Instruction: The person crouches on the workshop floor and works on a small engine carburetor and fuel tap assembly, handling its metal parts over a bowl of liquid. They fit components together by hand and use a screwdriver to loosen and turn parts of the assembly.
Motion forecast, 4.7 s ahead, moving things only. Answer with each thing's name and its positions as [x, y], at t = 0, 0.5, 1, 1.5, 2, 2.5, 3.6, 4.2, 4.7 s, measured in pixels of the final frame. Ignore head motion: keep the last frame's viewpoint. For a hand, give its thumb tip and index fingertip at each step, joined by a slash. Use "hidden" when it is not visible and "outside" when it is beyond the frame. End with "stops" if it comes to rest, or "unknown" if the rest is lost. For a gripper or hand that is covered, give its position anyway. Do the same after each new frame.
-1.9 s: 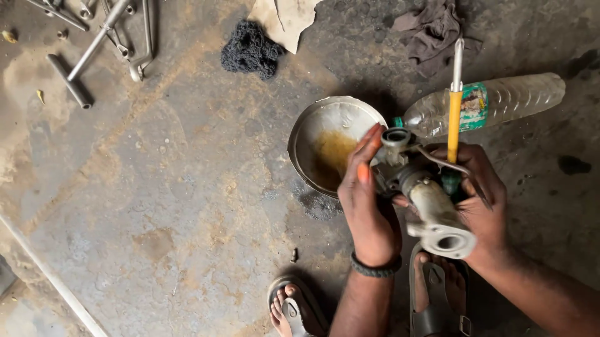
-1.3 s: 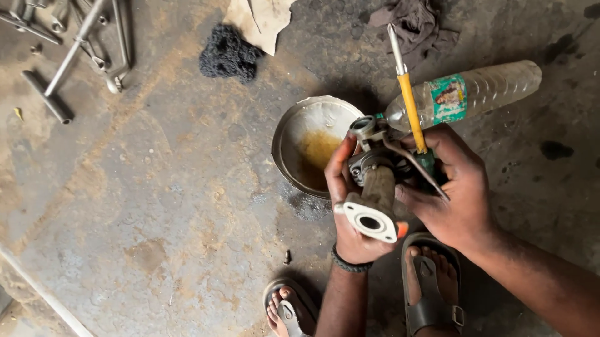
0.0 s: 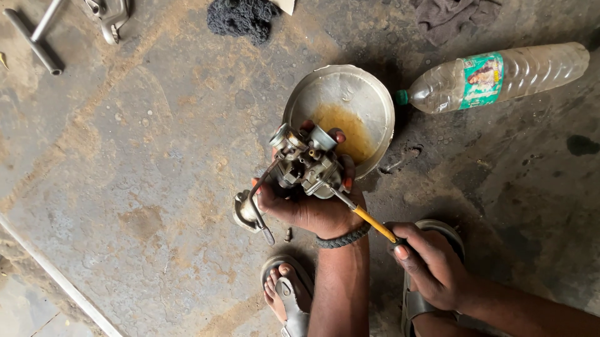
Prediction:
yellow screwdriver with green handle: [374, 224] [379, 219] [382, 222] [385, 222] [382, 213] [384, 211] [380, 215] [379, 213] [379, 218]
left hand: [251, 191]/[283, 131] [255, 181]/[284, 128] [261, 183]/[286, 129] [267, 182]/[292, 129] [266, 180]/[284, 134] [270, 174]/[284, 130] [267, 176]/[290, 127] [266, 176]/[288, 129] [264, 183]/[286, 130]
right hand: [399, 247]/[382, 236] [400, 253]/[404, 230] [413, 240]/[393, 244] [417, 236]/[392, 246] [412, 226]/[401, 240] [412, 231]/[400, 229] [412, 227]/[391, 241] [416, 224]/[397, 236] [410, 236]/[391, 241]

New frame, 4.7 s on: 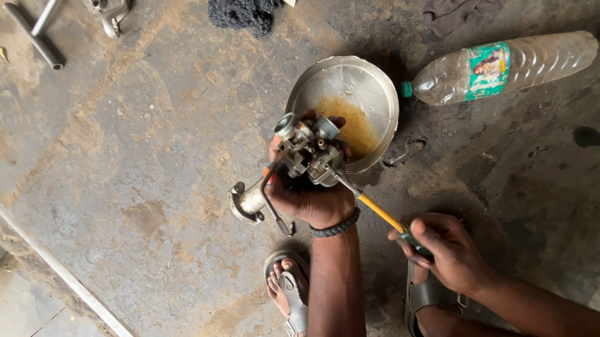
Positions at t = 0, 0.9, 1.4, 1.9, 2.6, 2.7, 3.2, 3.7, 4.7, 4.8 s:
metal carburetor assembly: [297, 161] [300, 151] [305, 151] [310, 152] [307, 154] [306, 152] [296, 151] [299, 151] [307, 149] [306, 149]
yellow screwdriver with green handle: [381, 213] [384, 207] [387, 210] [391, 213] [387, 215] [387, 211] [383, 194] [386, 201] [395, 209] [395, 208]
left hand: [264, 179]/[286, 125] [288, 162]/[288, 120] [297, 160]/[293, 119] [301, 159]/[301, 118] [293, 160]/[298, 119] [291, 157]/[300, 117] [307, 144]/[290, 121] [311, 145]/[295, 118] [319, 142]/[304, 115] [319, 143]/[300, 115]
right hand: [412, 230]/[393, 235] [403, 241]/[397, 223] [423, 219]/[394, 233] [423, 217]/[401, 238] [423, 225]/[397, 245] [412, 246]/[404, 235] [408, 225]/[401, 188] [414, 228]/[406, 200] [426, 242]/[399, 227] [422, 243]/[405, 221]

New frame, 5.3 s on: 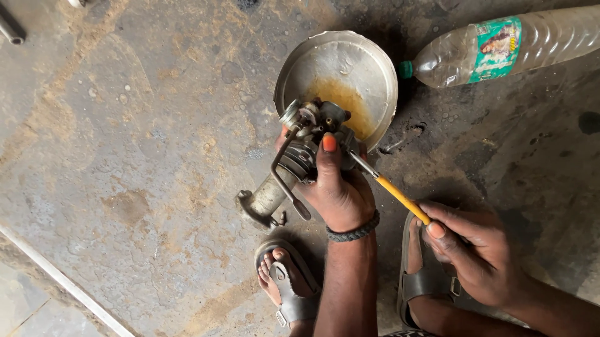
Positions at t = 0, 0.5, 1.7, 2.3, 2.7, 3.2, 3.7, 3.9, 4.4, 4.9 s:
metal carburetor assembly: [307, 152] [307, 151] [322, 131] [338, 142] [436, 137] [391, 160] [326, 134] [327, 132] [330, 137] [321, 137]
yellow screwdriver with green handle: [402, 198] [398, 198] [410, 196] [508, 151] [453, 41] [406, 82] [391, 232] [389, 226] [389, 219] [390, 213]
left hand: [326, 140]/[293, 116] [327, 139]/[303, 125] [346, 124]/[322, 102] [393, 197]/[324, 109] [408, 231]/[374, 91] [315, 141]/[361, 114] [226, 164]/[287, 104] [226, 168]/[280, 109] [259, 160]/[278, 118] [270, 151]/[273, 127]
right hand: [437, 232]/[417, 207] [425, 234]/[411, 211] [444, 226]/[412, 215] [485, 213]/[480, 179] [430, 127]/[430, 96] [404, 168]/[407, 126] [420, 249]/[408, 225] [418, 249]/[407, 226] [411, 242]/[403, 214] [414, 230]/[413, 207]

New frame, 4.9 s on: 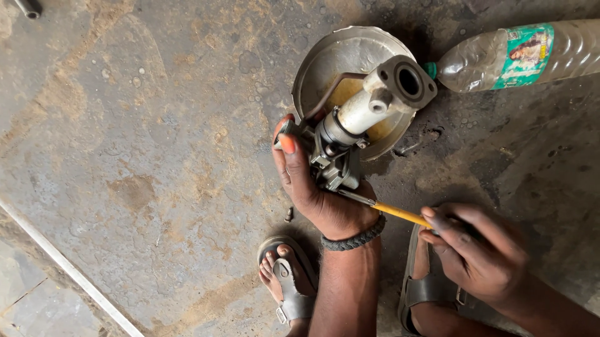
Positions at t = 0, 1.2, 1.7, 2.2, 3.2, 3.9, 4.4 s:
metal carburetor assembly: [339, 133] [353, 127] [355, 126] [356, 130] [372, 129] [333, 185] [422, 157]
yellow screwdriver with green handle: [401, 214] [394, 217] [390, 218] [388, 220] [396, 222] [453, 187] [556, 101]
left hand: [287, 144]/[290, 119] [310, 132]/[308, 117] [307, 138]/[307, 113] [310, 143]/[309, 114] [320, 137]/[325, 106] [280, 156]/[315, 132] [380, 227]/[374, 137]
right hand: [425, 233]/[426, 211] [417, 238]/[403, 229] [410, 243]/[402, 234] [410, 243]/[407, 239] [417, 245]/[405, 248] [445, 241]/[440, 213] [444, 190]/[490, 134]

